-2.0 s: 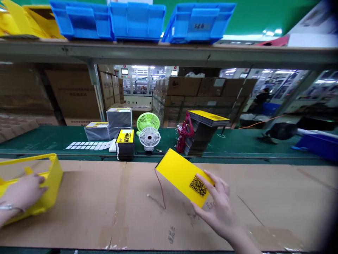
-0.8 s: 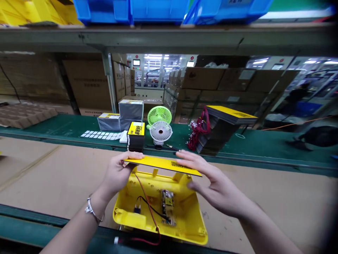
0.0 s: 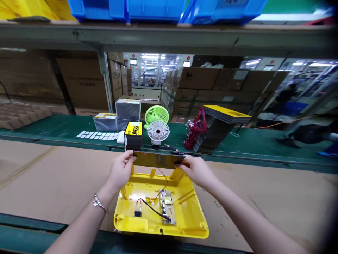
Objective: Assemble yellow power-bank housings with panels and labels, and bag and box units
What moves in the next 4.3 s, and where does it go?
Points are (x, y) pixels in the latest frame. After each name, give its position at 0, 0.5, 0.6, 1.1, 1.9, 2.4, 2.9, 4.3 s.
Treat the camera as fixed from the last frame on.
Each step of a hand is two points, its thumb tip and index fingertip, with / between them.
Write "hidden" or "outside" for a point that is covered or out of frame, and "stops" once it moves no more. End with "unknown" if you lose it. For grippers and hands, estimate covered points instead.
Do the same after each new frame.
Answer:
yellow plastic housing: (161, 205) (174, 207) (174, 207) (181, 212) (182, 215) (184, 214) (187, 215) (167, 182)
yellow QR-code panel with wire: (157, 159) (155, 169) (155, 169) (157, 174) (168, 174) (165, 175) (169, 172) (167, 171)
left hand: (135, 156)/(139, 154) (142, 165)/(148, 160) (141, 166)/(148, 162) (144, 166)/(148, 161) (146, 169)/(147, 170) (140, 170)/(145, 169) (141, 170)/(145, 167) (149, 154)/(147, 155)
right hand: (179, 164)/(176, 162) (168, 167)/(156, 156) (166, 168)/(157, 161) (161, 171)/(162, 166) (159, 183)/(149, 180) (171, 177)/(174, 181) (190, 166)/(190, 169) (178, 158)/(176, 156)

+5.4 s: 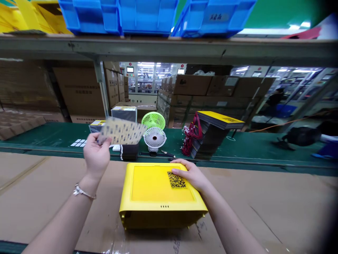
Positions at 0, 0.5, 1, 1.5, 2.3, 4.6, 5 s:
yellow plastic housing: (162, 196) (167, 213) stops
yellow QR-code panel with wire: (161, 183) (153, 191) (153, 191) (153, 191) (153, 191) (153, 191) hidden
yellow and black printed label: (123, 131) (149, 240) outside (167, 245) (153, 232) (137, 205) (167, 184)
white 3M backing paper: (123, 131) (149, 239) (169, 249) (167, 242) (154, 229) hidden hidden
left hand: (111, 140)/(109, 136) (158, 200)/(153, 171) (160, 225)/(193, 227) (160, 218)/(184, 216) (138, 193)/(177, 201) (109, 168)/(144, 159) (157, 220)/(153, 158)
right hand: (172, 169)/(171, 164) (172, 183)/(167, 177) (180, 195)/(181, 195) (180, 187)/(179, 187) (190, 211)/(188, 219) (203, 224)/(209, 206) (193, 188)/(188, 165)

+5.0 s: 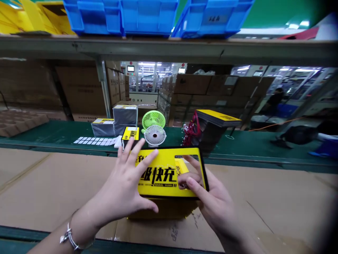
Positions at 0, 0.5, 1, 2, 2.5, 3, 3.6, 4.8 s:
yellow plastic housing: (165, 206) (165, 206) (165, 206) (163, 189) (167, 188) (230, 183) outside hidden
yellow and black printed label: (166, 172) (163, 175) (164, 175) (160, 175) hidden hidden hidden hidden
yellow QR-code panel with wire: (219, 116) (219, 116) (219, 116) (219, 116) (219, 116) (219, 116) (219, 116) (217, 103)
left hand: (157, 204)/(154, 150) (159, 199)/(155, 166) (162, 200)/(159, 164) (134, 186)/(133, 165) (137, 197)/(132, 178) (161, 192)/(165, 191) (149, 187)/(147, 186) (148, 187)/(147, 186)
right hand: (189, 176)/(186, 157) (187, 188)/(184, 173) (190, 190)/(185, 175) (186, 190)/(183, 162) (197, 192)/(193, 195) (225, 208)/(212, 196) (247, 130)/(252, 123) (226, 111)/(224, 108)

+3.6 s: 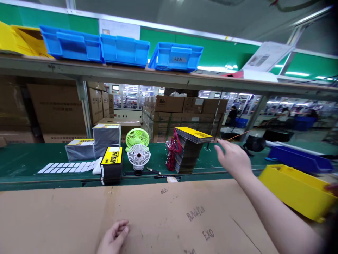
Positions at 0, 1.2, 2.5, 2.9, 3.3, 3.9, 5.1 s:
yellow QR-code panel with wire: (193, 133) (190, 123) (151, 177) (145, 213) (138, 226) (136, 236) (137, 238)
left hand: (130, 225)/(129, 223) (129, 225)/(129, 223) (133, 233)/(133, 225) (128, 234)/(144, 222) (123, 218)/(147, 228) (125, 219)/(148, 235) (125, 222)/(146, 230)
right hand: (217, 147)/(219, 140) (197, 130)/(196, 127) (174, 197)/(161, 188) (144, 243)/(132, 225) outside/(120, 251) (160, 161)/(160, 155) (176, 147)/(178, 150)

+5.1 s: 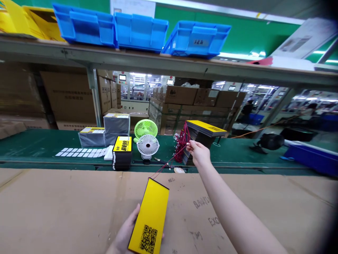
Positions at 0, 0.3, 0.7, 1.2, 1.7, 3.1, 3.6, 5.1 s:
yellow QR-code panel with wire: (151, 217) (150, 217) (150, 217) (150, 217) (148, 215) (143, 212) (143, 211) (174, 168)
left hand: (139, 203)/(159, 212) (140, 203)/(159, 212) (139, 203)/(160, 214) (139, 203)/(160, 214) (138, 201)/(158, 210) (144, 218)/(137, 190) (143, 214)/(135, 189) (127, 196)/(145, 196)
right hand: (189, 139)/(190, 142) (189, 138)/(191, 140) (190, 137)/(191, 139) (190, 140)/(191, 140) (191, 139)/(193, 139) (142, 211)/(145, 190) (141, 207)/(145, 190) (172, 161)/(178, 161)

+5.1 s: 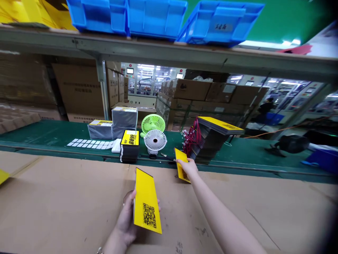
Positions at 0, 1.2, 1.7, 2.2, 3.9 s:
yellow QR-code panel with wire: (147, 201) (138, 195) (143, 197) (144, 199) hidden
yellow plastic housing: (3, 176) (3, 176) (3, 176) (3, 176) (140, 220)
clear protective film: (147, 201) (160, 234) hidden hidden hidden
left hand: (135, 189)/(152, 189) (125, 189)/(145, 185) (130, 191)/(147, 185) (139, 198)/(142, 187) (117, 180)/(121, 167)
right hand: (180, 157)/(187, 158) (196, 225)/(193, 227) unknown

